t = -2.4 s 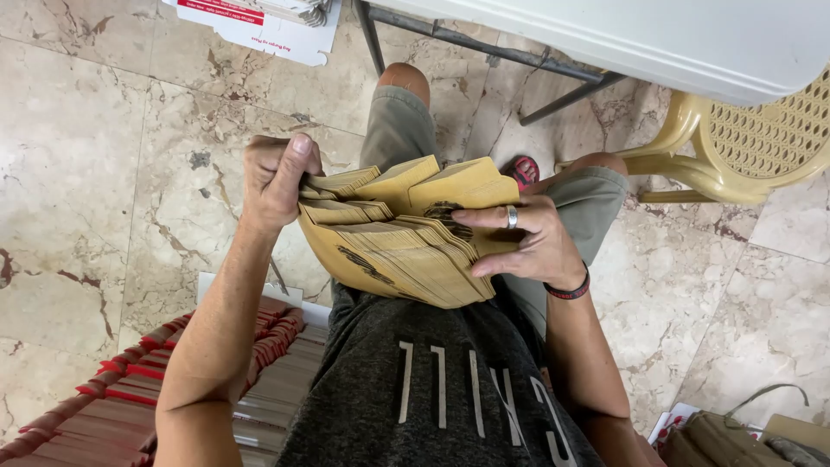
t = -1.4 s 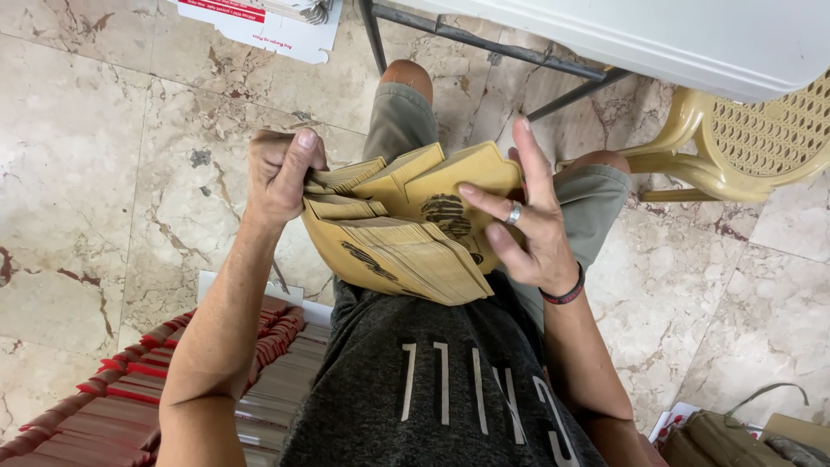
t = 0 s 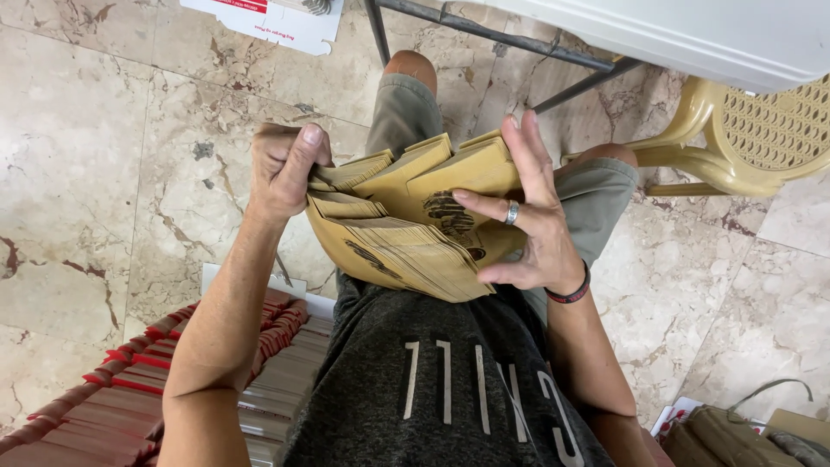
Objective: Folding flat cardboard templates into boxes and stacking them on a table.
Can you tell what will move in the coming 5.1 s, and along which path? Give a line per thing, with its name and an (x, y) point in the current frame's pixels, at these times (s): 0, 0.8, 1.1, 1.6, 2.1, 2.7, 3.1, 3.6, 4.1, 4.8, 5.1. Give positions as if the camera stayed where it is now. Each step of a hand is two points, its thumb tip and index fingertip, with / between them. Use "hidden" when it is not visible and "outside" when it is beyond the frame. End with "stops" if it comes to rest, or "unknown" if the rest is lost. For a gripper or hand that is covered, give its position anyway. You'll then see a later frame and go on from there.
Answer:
stack of brown cardboard templates: (415, 221) (414, 218) (412, 218) (411, 220) (409, 218) (410, 219) (414, 215) (420, 207) (428, 205) stops
left hand: (316, 125)/(326, 173) (315, 126)/(327, 172) (322, 127)/(329, 174) (319, 128)/(329, 174) (316, 129)/(331, 171) (321, 129)/(330, 173) (320, 128)/(333, 170) (325, 106)/(319, 158) (328, 108)/(327, 155) (324, 116)/(315, 161) (324, 116)/(312, 162)
right hand: (473, 280)/(458, 198) (462, 258)/(459, 202) (470, 204)/(446, 197) (462, 267)/(451, 196) (464, 206)/(461, 196) (457, 269)/(445, 200) (461, 262)/(446, 200) (443, 265)/(445, 189) (463, 243)/(451, 186) stops

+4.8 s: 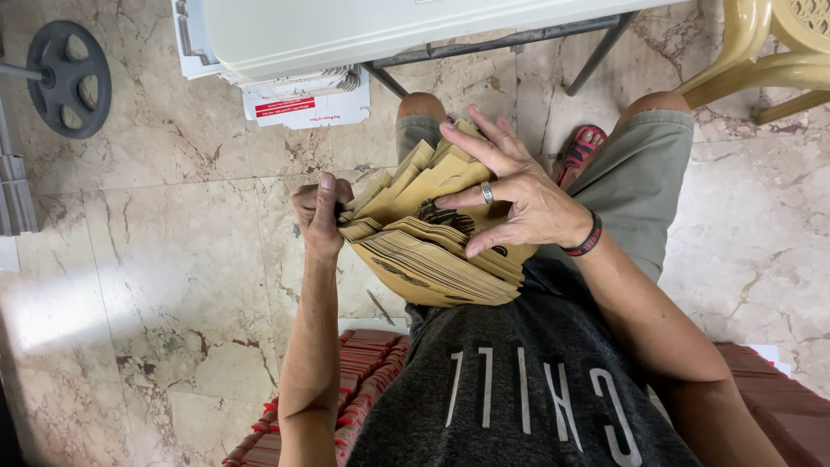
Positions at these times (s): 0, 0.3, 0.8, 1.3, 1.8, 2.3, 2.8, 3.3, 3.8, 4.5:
left hand: (328, 180)/(338, 216) (328, 180)/(336, 217) (330, 182)/(337, 219) (331, 182)/(339, 219) (332, 182)/(341, 218) (332, 184)/(341, 219) (331, 191)/(339, 225) (332, 193)/(342, 228) (332, 198)/(342, 231) (332, 199)/(344, 233)
right hand: (466, 255)/(439, 207) (467, 251)/(441, 208) (470, 249)/(443, 208) (464, 263)/(440, 212) (465, 219)/(452, 173) (459, 281)/(431, 217) (468, 277)/(437, 222) (470, 227)/(427, 219) (463, 287)/(432, 228) (457, 244)/(434, 214)

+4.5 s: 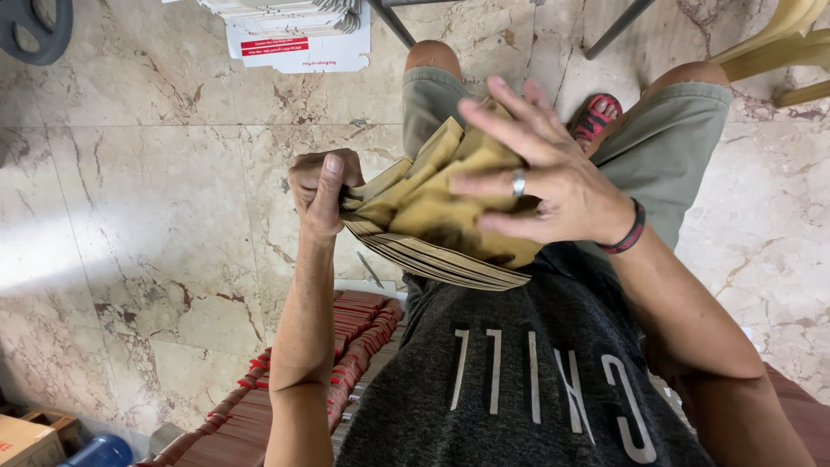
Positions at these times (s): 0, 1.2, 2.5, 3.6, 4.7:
right hand: (472, 218)/(454, 184) (483, 199)/(438, 198) (478, 256)/(449, 205) (468, 267)/(443, 205) (467, 268)/(441, 208)

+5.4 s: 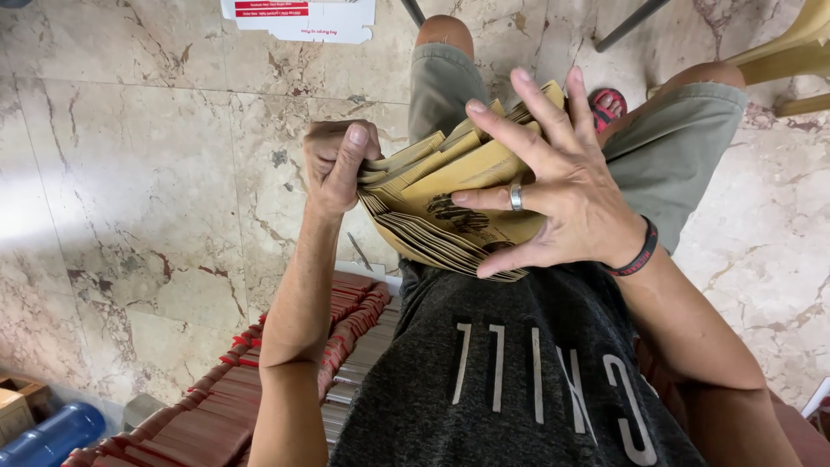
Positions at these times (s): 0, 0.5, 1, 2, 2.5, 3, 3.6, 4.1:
stack of brown cardboard templates: (451, 195) (451, 194) (453, 193) (454, 198) (450, 195) (459, 187) (473, 177) (495, 136)
left hand: (360, 128)/(369, 171) (361, 129)/(370, 173) (362, 131)/(369, 173) (360, 129)/(372, 172) (362, 128)/(373, 171) (364, 110)/(380, 155) (480, 53)/(466, 49) (474, 94)/(487, 65)
right hand: (471, 277)/(448, 201) (473, 262)/(450, 201) (472, 255)/(452, 200) (472, 233)/(438, 198) (461, 272)/(440, 198) (447, 205)/(457, 195) (504, 170)/(514, 157) unknown

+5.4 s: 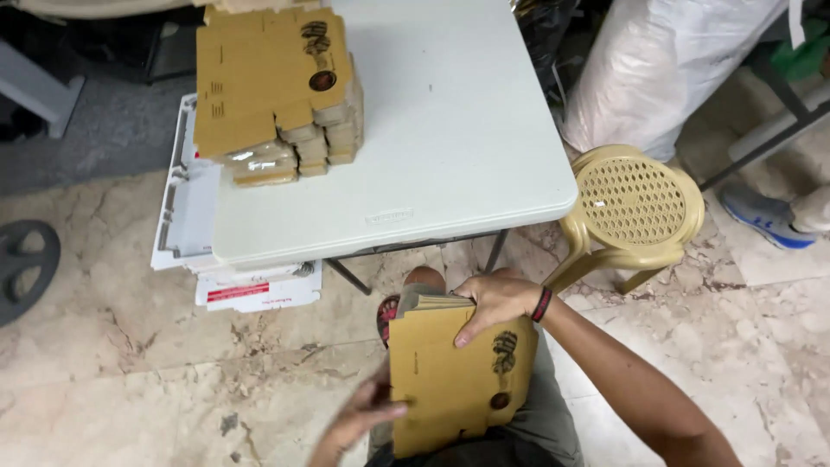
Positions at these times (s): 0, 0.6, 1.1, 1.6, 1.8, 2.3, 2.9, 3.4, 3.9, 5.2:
stack of brown cardboard templates: (456, 374) (503, 255) (492, 97) (481, 99) (477, 96) (485, 87) (484, 74) (476, 49) (465, 28) (465, 28)
left hand: (407, 410)/(401, 351) (457, 272)/(460, 223) (438, 94)/(460, 31) (410, 108)/(345, 36) (422, 105)/(359, 49) (415, 90)/(388, 54) (428, 61)/(426, 63) (418, 34)/(400, 32) (210, 63)/(157, 30) (237, 74)/(206, 84)
right hand: (457, 346)/(453, 327) (556, 252)/(563, 230) (544, 104)/(567, 36) (557, 95)/(566, 52) (547, 82)/(569, 39) (563, 54)/(576, 20) (532, 30)/(549, 30) outside/(532, 8) (496, 70)/(495, 79) (303, 58)/(336, 59)

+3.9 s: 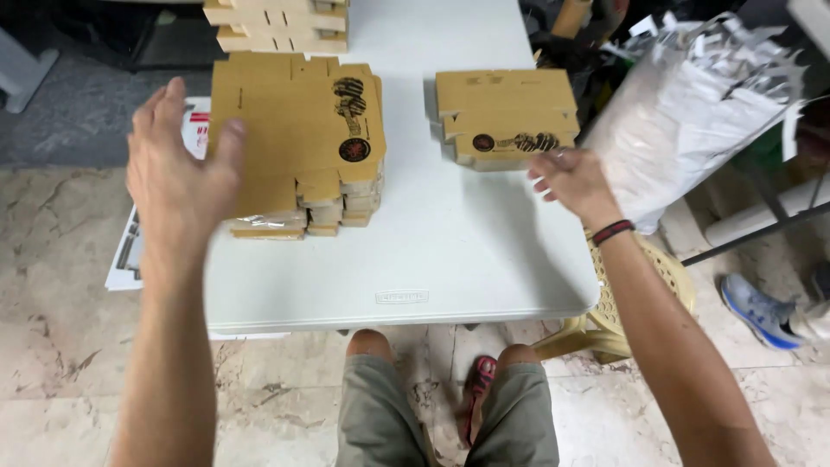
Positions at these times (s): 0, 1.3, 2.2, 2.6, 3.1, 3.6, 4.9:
second stack of brown cardboard templates: (298, 137) (289, 129) (294, 133) (296, 133) (295, 134) (287, 125) (534, 236)
left hand: (234, 127)/(175, 81) (256, 127)/(216, 127) (256, 124)/(228, 145) (257, 123)/(212, 128) (257, 123)/(222, 134) (254, 121)/(223, 131) (372, 191)/(377, 175)
right hand: (535, 161)/(531, 167) (338, 125)/(371, 128) (348, 122)/(379, 126) (350, 131)/(383, 133) (353, 129)/(383, 129) (339, 93)/(380, 101) (541, 227)/(568, 216)

